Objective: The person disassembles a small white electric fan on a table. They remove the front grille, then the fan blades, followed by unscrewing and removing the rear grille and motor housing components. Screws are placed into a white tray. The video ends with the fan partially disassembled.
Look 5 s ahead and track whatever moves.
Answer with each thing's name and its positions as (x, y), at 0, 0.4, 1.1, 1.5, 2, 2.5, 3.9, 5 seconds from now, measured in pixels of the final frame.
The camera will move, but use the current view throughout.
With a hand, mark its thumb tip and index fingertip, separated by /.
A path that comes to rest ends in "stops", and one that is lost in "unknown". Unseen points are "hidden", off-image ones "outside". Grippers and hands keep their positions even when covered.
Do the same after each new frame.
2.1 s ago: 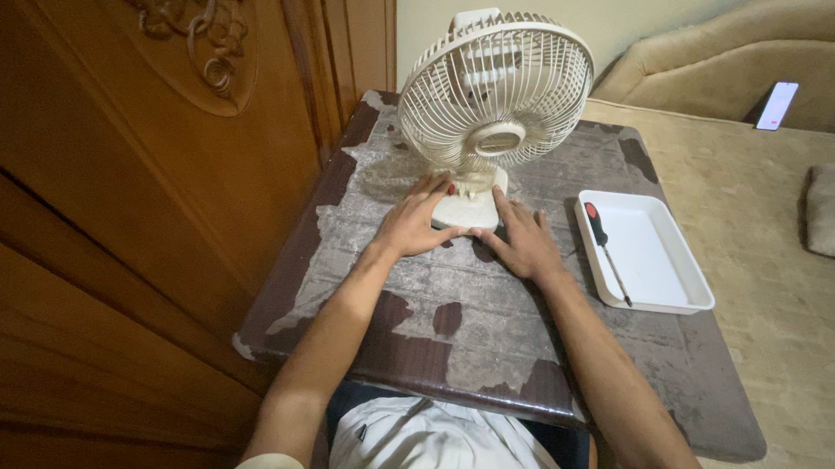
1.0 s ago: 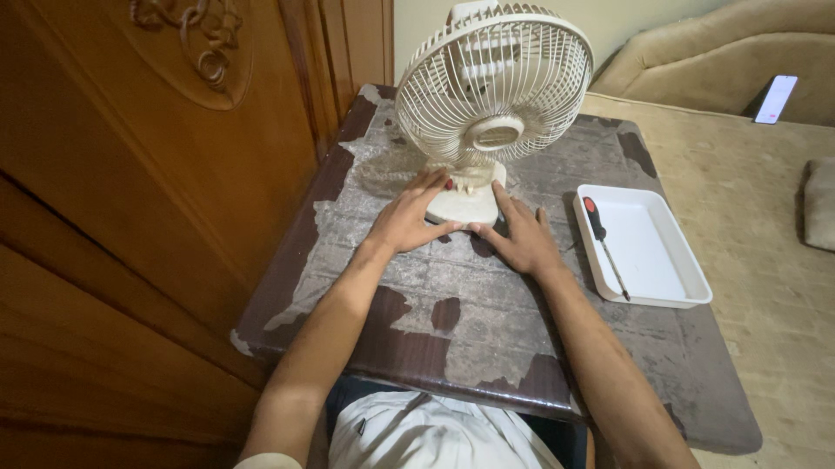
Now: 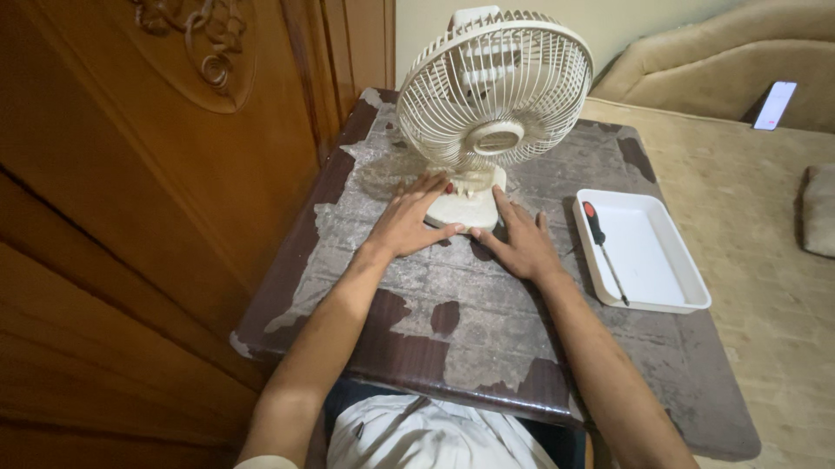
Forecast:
white desk fan body with rear grille: (484, 119) (484, 119) (487, 116) (484, 108) (490, 91) (485, 97) (489, 99) (485, 107)
white wire front grille: (494, 103) (494, 103) (495, 97) (493, 81) (504, 54) (494, 68) (493, 75) (487, 86)
left hand: (462, 234)/(444, 177) (438, 177)/(409, 136) (453, 93)/(417, 41) (447, 44)/(427, 23) outside (449, 2)/outside (487, 11)/(416, 3) (503, 35)/(475, 29)
right hand: (473, 232)/(498, 185) (523, 198)/(525, 172) (551, 73)/(576, 25) (552, 36)/(559, 20) outside/(568, 9) (556, 6)/(556, 15) (559, 17)/(556, 24) (534, 56)/(577, 36)

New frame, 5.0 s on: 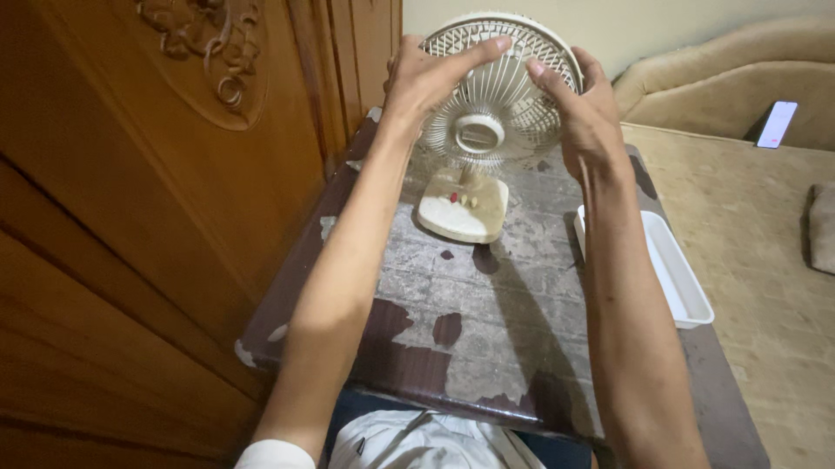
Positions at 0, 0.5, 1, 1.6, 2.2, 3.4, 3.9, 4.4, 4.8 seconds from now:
white desk fan body with rear grille: (487, 120) (487, 121) (481, 124) (486, 110) (480, 107) (488, 108) stops
white wire front grille: (489, 100) (491, 101) (484, 108) (500, 77) (491, 79) (491, 98) (502, 108) (553, 181) (619, 161)
left hand: (504, 53)/(477, 46) (499, 53)/(413, 30) (432, 85)/(404, 64) (452, 27)/(417, 36) (450, 25)/(450, 52) (414, 32)/(420, 39) (415, 34)/(421, 45) (426, 25)/(429, 37) (422, 30)/(428, 43)
right hand: (534, 72)/(576, 53) (551, 70)/(565, 49) (554, 65)/(556, 63) outside/(570, 36) outside (470, 121)/(625, 31) (516, 142)/(624, 33) (583, 206)/(614, 118) (662, 190)/(701, 117)

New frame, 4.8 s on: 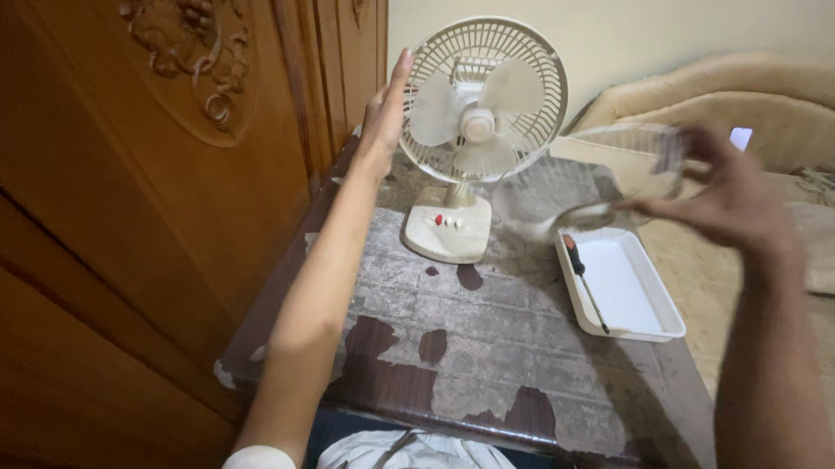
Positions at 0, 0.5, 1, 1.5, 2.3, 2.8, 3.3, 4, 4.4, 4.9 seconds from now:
white wire front grille: (590, 182) (689, 152) (616, 132) (557, 164) (557, 180) (566, 181) stops
translucent three-blade fan propeller: (478, 125) (478, 125) (478, 125) (478, 125) (478, 125) (478, 125) (478, 125) (489, 90) (486, 88) (487, 101)
left hand: (405, 60)/(410, 71) (398, 75)/(402, 79) (391, 84)/(391, 77) (393, 84)/(396, 84) (385, 89)/(390, 87) (389, 85)/(391, 82) (405, 59)/(405, 61) (416, 34)/(423, 55) (451, 32)/outside (459, 64)/(448, 36)
right hand: (631, 208)/(662, 141) (726, 168)/(755, 137) (654, 137)/(686, 118) (557, 186)/(566, 167) (545, 211)/(539, 196) (558, 159)/(568, 150) (526, 122)/(538, 106) (477, 91)/(484, 106) (483, 90)/(484, 109) (479, 92)/(477, 101)

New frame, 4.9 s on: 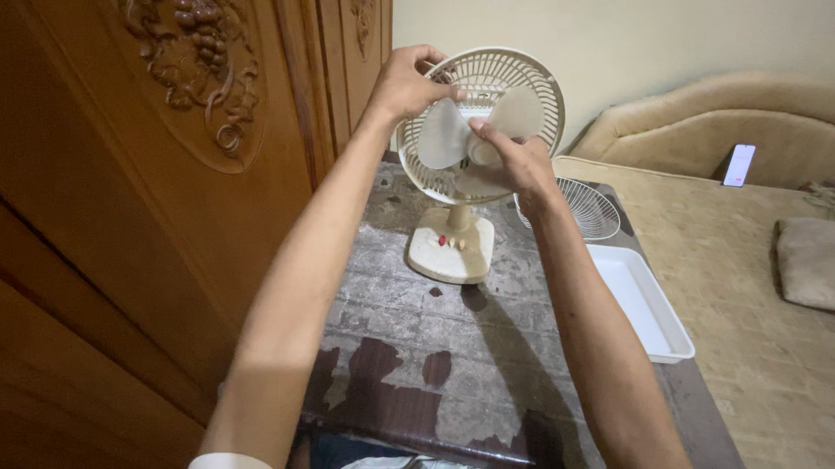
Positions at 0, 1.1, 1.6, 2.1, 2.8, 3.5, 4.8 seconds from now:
translucent three-blade fan propeller: (483, 143) (475, 146) (460, 149) (495, 178) (604, 154) (616, 162) (566, 196)
left hand: (459, 96)/(448, 70) (451, 97)/(444, 79) (443, 89)/(433, 74) (458, 91)/(449, 74) (470, 97)/(455, 84) (445, 96)/(411, 63) (447, 144)/(425, 100)
right hand: (478, 124)/(477, 131) (479, 130)/(471, 144) (458, 146)/(462, 154) (496, 165)/(493, 164) (643, 141)/(591, 148) (604, 193)/(605, 174) (582, 209)/(583, 205)

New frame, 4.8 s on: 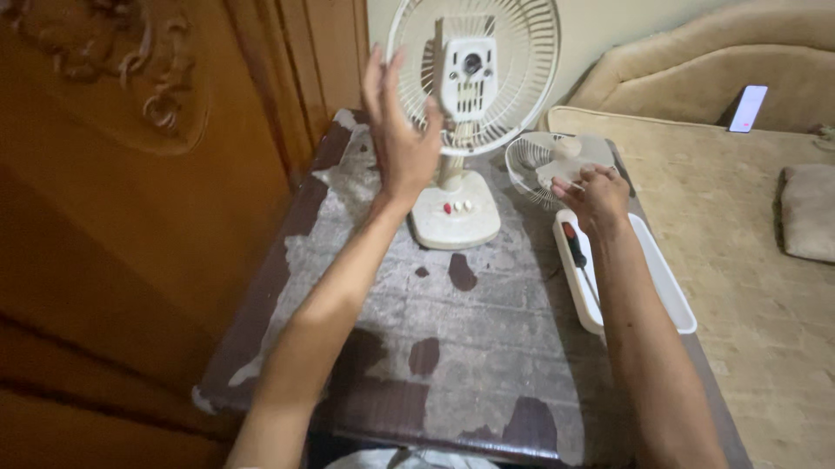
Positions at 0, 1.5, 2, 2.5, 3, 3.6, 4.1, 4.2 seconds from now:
white desk fan body with rear grille: (467, 99) (463, 83) (463, 78) (462, 73) (461, 75) (457, 68) (458, 81) (458, 80)
translucent three-blade fan propeller: (569, 158) (550, 164) stops
red and black screwdriver: (581, 266) (581, 266) (581, 259) (627, 190) (586, 65) (518, 71) (501, 60) (500, 58)
left hand: (430, 105)/(399, 52) (401, 73)/(389, 56) (409, 78)/(401, 63) (409, 61)/(403, 46) (400, 33)/(406, 32) (405, 44)/(405, 30) (404, 69)/(402, 54) (405, 68)/(404, 51)
right hand: (586, 170)/(587, 166) (581, 225)/(587, 228) (564, 235)/(570, 223) (638, 179)/(662, 152) (642, 70)/(626, 74) (540, 101)/(561, 79) (516, 96)/(530, 77) (517, 95)/(528, 78)

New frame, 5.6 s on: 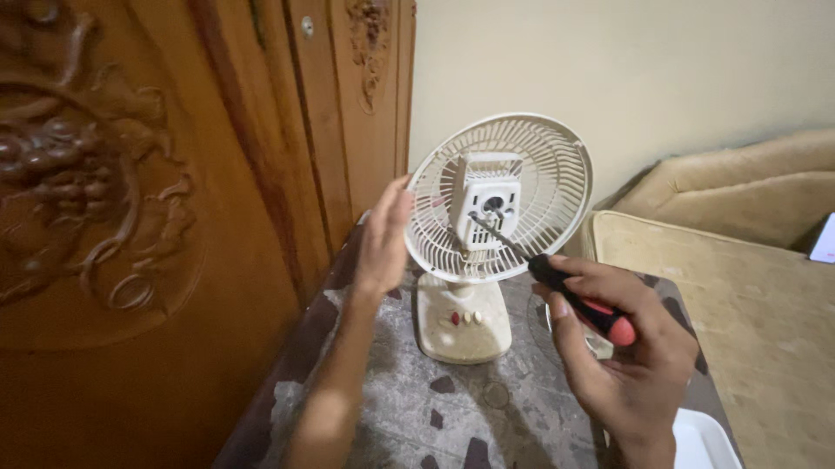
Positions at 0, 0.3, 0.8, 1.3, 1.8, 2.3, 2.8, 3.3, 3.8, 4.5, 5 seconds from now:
red and black screwdriver: (544, 270) (536, 270) (527, 266) (529, 262) (529, 264) (528, 264) (518, 266) (517, 264) (512, 263) (504, 270) (513, 269)
left hand: (414, 196)/(419, 178) (392, 201)/(408, 183) (393, 192)/(419, 190) (393, 192)/(419, 188) (414, 204)/(396, 162) (428, 224)/(442, 201) (421, 225)/(443, 203) (421, 226)/(450, 209) stops
right hand: (557, 299)/(577, 281) (548, 300)/(570, 285) (538, 295)/(559, 281) (542, 290)/(566, 276) (543, 293)/(567, 279) (539, 288)/(563, 276) (533, 294)/(553, 273) (536, 294)/(573, 284) (527, 293)/(562, 285) (500, 309)/(523, 289) (514, 306)/(581, 269)

